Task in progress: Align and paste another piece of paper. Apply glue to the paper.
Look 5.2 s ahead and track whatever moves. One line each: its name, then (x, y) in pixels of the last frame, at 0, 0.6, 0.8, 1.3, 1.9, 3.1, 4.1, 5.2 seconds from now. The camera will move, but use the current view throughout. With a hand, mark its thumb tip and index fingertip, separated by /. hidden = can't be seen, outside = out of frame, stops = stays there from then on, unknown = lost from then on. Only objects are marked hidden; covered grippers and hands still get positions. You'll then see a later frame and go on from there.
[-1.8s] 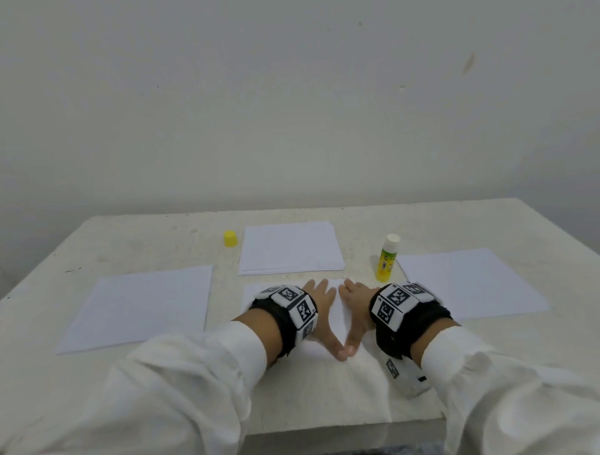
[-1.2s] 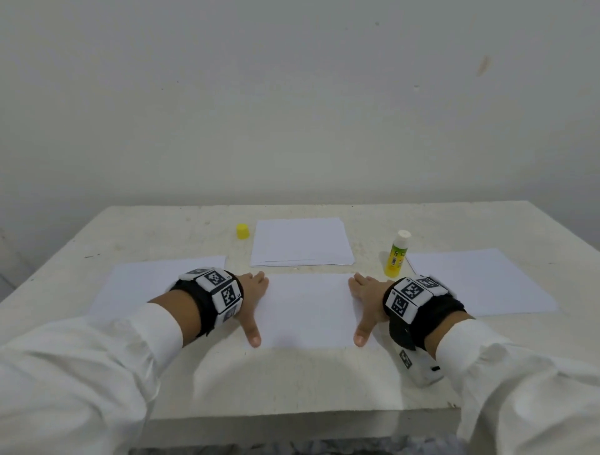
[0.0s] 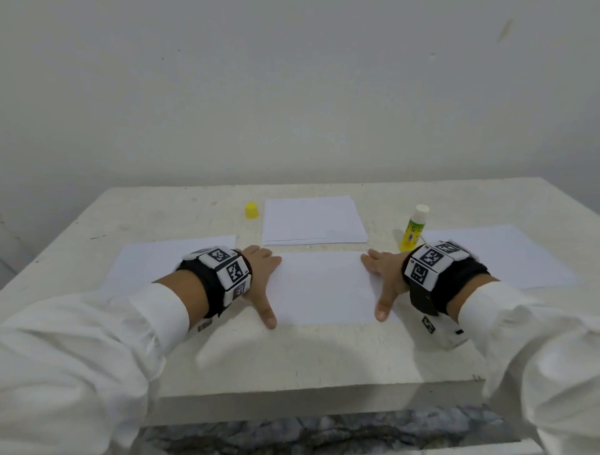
white paper sheet: (323, 287) (323, 287) (323, 287) (323, 287) (317, 273) (312, 222) stops
white paper sheet: (502, 255) (502, 255) (502, 255) (502, 255) (502, 255) (502, 255) (502, 255) (477, 258)
left hand: (276, 322)/(277, 255) (286, 301)/(277, 238) (290, 303)/(276, 237) (286, 301)/(277, 231) (270, 268)/(281, 238) (288, 247)/(263, 198) (414, 279)/(398, 266) (483, 267)/(435, 239)
right hand: (378, 315)/(364, 250) (377, 316)/(359, 247) (377, 315)/(359, 248) (378, 315)/(359, 247) (360, 286)/(362, 262) (351, 246)/(357, 220) (441, 281)/(458, 288) (502, 282)/(493, 267)

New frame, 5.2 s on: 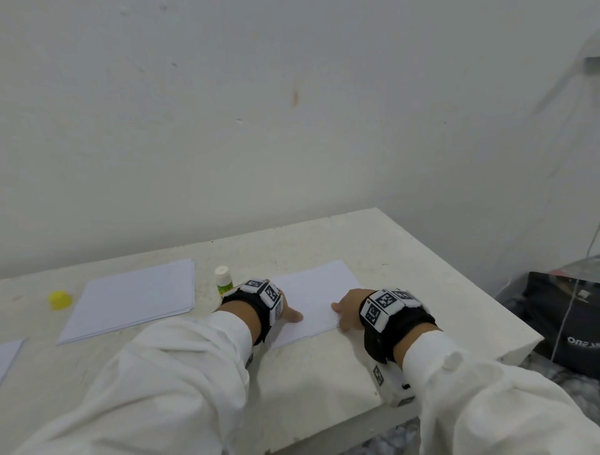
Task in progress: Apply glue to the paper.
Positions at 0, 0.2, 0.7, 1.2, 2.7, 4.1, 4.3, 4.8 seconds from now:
yellow glue stick: (224, 283) (224, 283) (224, 283) (224, 283) (171, 281) (171, 309) (176, 302) (46, 352)
white paper sheet: (310, 300) (310, 300) (316, 294) (308, 311) (64, 407) stops
left hand: (303, 312)/(268, 289) (304, 313)/(268, 288) (307, 293)/(279, 261) (269, 332)/(265, 318) (67, 427)/(83, 379) (55, 433)/(78, 371) (54, 437)/(79, 372) outside/(67, 354)
right hand: (334, 319)/(335, 302) (331, 318)/(335, 304) (332, 322)/(334, 309) (352, 311)/(352, 300) (169, 298)/(179, 295) (165, 309)/(173, 308) (173, 306)/(175, 307) (37, 355)/(54, 353)

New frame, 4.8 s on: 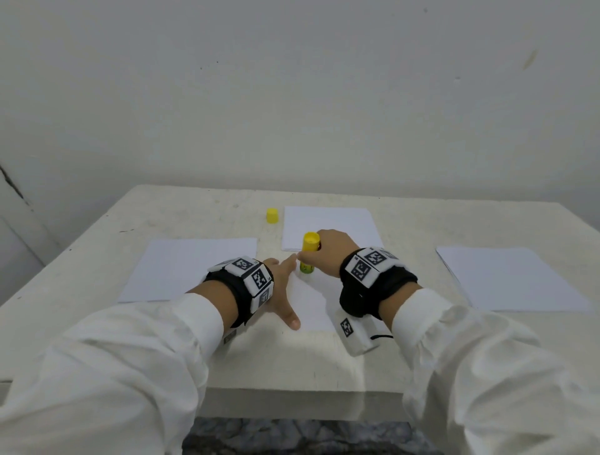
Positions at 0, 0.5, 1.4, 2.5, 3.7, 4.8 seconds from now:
yellow glue stick: (309, 252) (308, 285) (420, 296) (404, 250) (432, 239) (426, 246)
left hand: (299, 331)/(294, 260) (300, 335)/(295, 265) (295, 330)/(311, 267) (389, 317)/(374, 271) (388, 315)/(372, 278) (183, 281)/(171, 266)
right hand: (299, 253)/(315, 255) (298, 286)/(317, 289) (408, 297)/(427, 300) (390, 252)/(408, 253) (423, 248)/(427, 237) (234, 269)/(259, 261)

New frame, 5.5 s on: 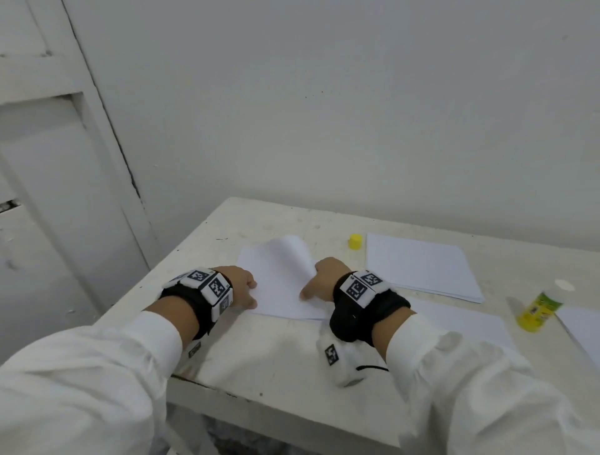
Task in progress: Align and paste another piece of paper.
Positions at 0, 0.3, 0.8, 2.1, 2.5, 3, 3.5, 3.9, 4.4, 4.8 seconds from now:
white paper sheet: (277, 279) (327, 260) (469, 322) (479, 350) (480, 352) (501, 359) (506, 360) (510, 362) (519, 367) (507, 366)
left hand: (258, 299)/(253, 277) (278, 272)/(273, 265) (394, 331)/(399, 323) (388, 354)/(395, 342) (388, 355)/(392, 342) (388, 354)/(391, 343) (388, 355)/(392, 343) (387, 355)/(392, 344) (386, 356)/(391, 344) (385, 354)/(382, 309)
right hand: (299, 294)/(312, 285) (362, 281)/(364, 276) (508, 352)/(508, 344) (501, 374)/(513, 362) (499, 372)/(511, 366) (520, 378)/(544, 374) (520, 382)/(524, 374) (520, 381)/(525, 373) (521, 382)/(532, 376) (521, 380)/(515, 327)

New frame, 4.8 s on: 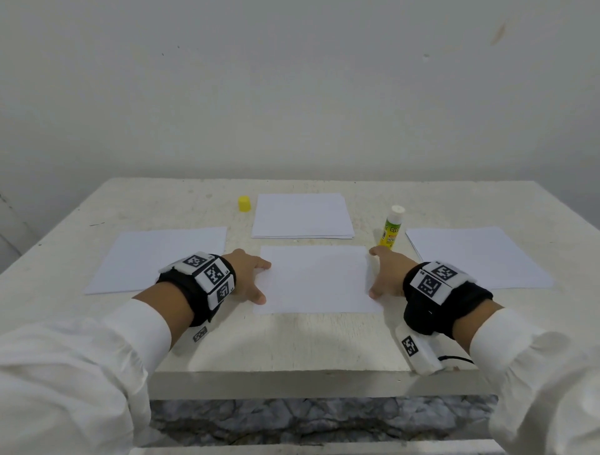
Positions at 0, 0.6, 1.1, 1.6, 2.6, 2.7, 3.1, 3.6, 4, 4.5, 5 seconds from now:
white paper sheet: (316, 280) (304, 274) stops
left hand: (265, 300)/(266, 261) (266, 301)/(268, 254) (278, 302)/(272, 257) (337, 308)/(330, 252) (260, 310)/(269, 248) (260, 311)/(268, 247) (262, 309)/(267, 248) (291, 281)/(271, 231) (281, 295)/(265, 230) (342, 304)/(332, 253) (287, 303)/(263, 250)
right hand: (371, 293)/(372, 252) (274, 310)/(275, 254) (357, 305)/(354, 250) (356, 305)/(354, 249) (276, 309)/(267, 261) (301, 308)/(295, 250) (364, 305)/(347, 248) stops

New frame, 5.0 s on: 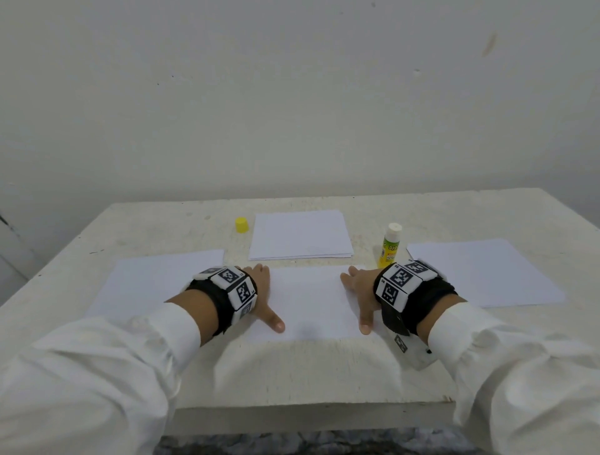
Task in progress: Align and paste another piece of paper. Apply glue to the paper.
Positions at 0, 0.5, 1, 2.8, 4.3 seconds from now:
white paper sheet: (311, 303) (311, 302) (304, 299) (302, 235) (302, 235)
white paper sheet: (486, 272) (486, 272) (486, 272) (486, 272) (444, 322)
left hand: (285, 328)/(261, 272) (283, 319)/(269, 247) (250, 288)/(266, 269) (442, 301)/(418, 296) (388, 316)/(386, 303)
right hand: (365, 328)/(344, 270) (362, 330)/(346, 274) (343, 308)/(344, 273) (466, 281)/(472, 284) (481, 285)/(474, 266)

